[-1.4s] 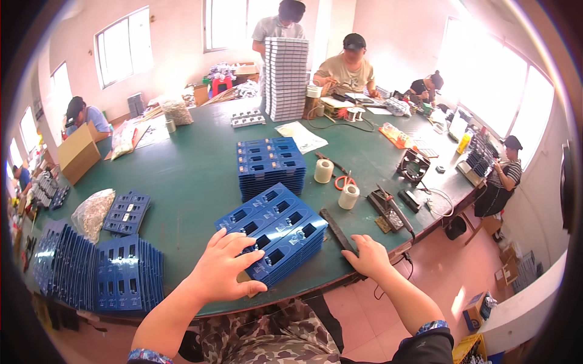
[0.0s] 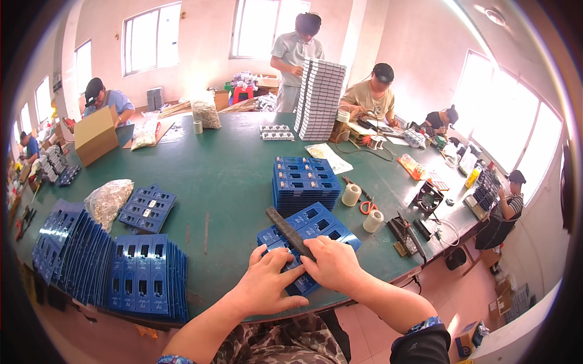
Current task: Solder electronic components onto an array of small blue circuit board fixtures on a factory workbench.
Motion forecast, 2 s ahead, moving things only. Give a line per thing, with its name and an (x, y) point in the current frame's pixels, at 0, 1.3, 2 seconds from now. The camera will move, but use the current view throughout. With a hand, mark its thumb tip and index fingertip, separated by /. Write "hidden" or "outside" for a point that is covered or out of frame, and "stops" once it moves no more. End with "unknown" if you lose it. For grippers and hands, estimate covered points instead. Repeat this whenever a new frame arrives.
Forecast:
long flat dark metal bar: (293, 236) (283, 242) (285, 250)
left hand: (305, 302)/(302, 267) (294, 301)/(299, 269) outside/(296, 348)
right hand: (305, 257)/(311, 249) (301, 259)/(305, 256) (299, 330)/(297, 319)

